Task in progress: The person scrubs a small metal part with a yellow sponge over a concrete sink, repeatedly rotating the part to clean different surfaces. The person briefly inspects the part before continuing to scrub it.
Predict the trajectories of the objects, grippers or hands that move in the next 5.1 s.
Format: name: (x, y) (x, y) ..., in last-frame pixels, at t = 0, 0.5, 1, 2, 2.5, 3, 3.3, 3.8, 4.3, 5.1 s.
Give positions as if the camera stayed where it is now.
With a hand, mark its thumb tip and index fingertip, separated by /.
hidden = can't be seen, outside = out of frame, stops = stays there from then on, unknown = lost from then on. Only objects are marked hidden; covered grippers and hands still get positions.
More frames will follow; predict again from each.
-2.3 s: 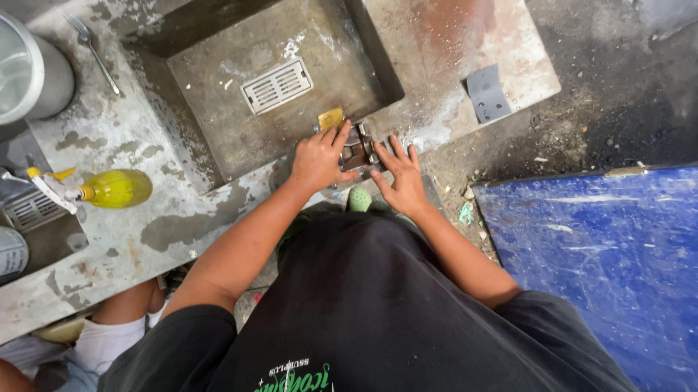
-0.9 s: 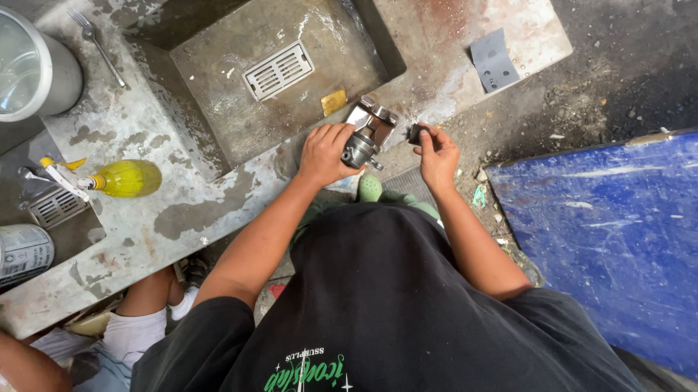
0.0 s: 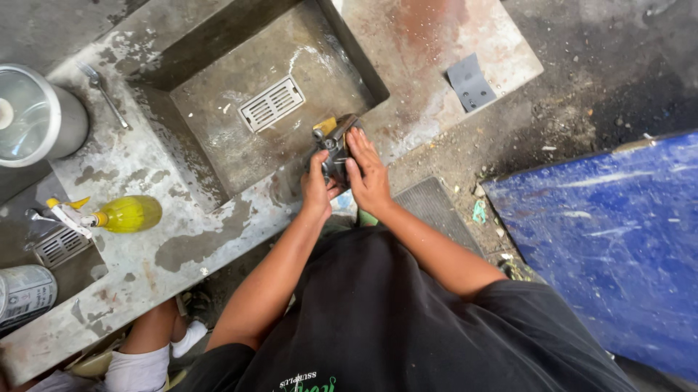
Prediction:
dark metal brake caliper part: (336, 150) (338, 155) (341, 152) (346, 162) (352, 161) (351, 161) (351, 159) stops
left hand: (324, 153)/(334, 159) (327, 155)/(325, 157) (330, 152)/(322, 152) (320, 142)/(325, 145) (327, 141)/(328, 143) (330, 139)/(328, 140) (330, 138)/(329, 140) (330, 136)/(327, 136) (329, 131)/(329, 133) (332, 126)/(333, 125)
right hand: (350, 157)/(349, 132) (353, 162)/(363, 129) (351, 163)/(357, 126) (354, 178)/(354, 135) (359, 176)/(366, 132) (357, 185)/(357, 142) (358, 180)/(361, 137) (356, 191)/(359, 143) (349, 190)/(353, 141) (352, 170)/(354, 137)

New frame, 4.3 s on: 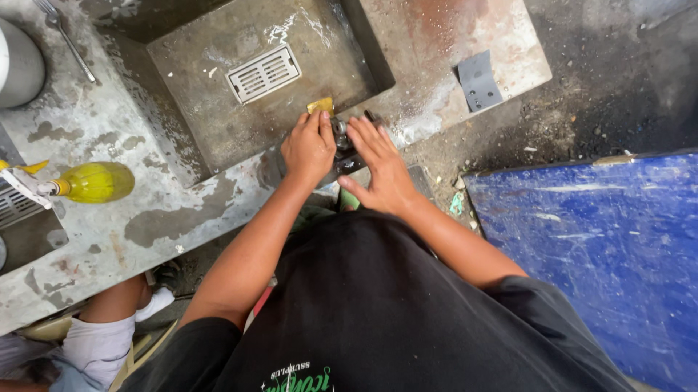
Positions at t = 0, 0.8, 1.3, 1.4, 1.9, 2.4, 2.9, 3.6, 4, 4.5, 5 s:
right hand: (343, 180)/(352, 128) (348, 159)/(354, 123) (355, 151)/(351, 125) (352, 146)/(351, 122) (365, 147)/(365, 122) (357, 153)/(357, 125) (355, 164)/(366, 125) (364, 149)/(361, 127) (371, 135)/(367, 124) stops

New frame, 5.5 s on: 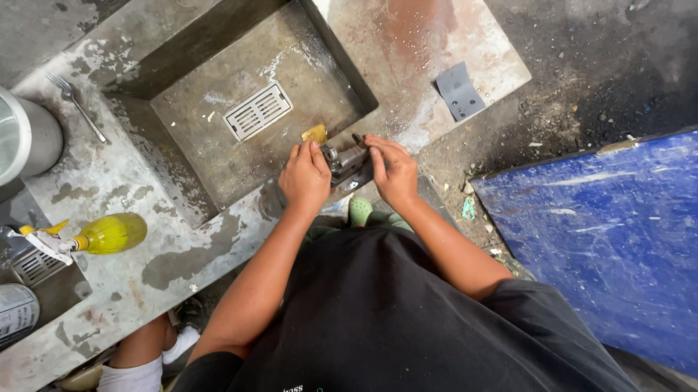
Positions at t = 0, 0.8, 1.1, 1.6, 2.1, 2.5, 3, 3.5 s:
right hand: (369, 153)/(364, 148) (364, 155)/(357, 150) (371, 152)/(365, 147) (365, 159)/(357, 151) (358, 165)/(351, 160) (372, 155)/(368, 145) (372, 154)/(366, 146) (388, 148)/(381, 144)

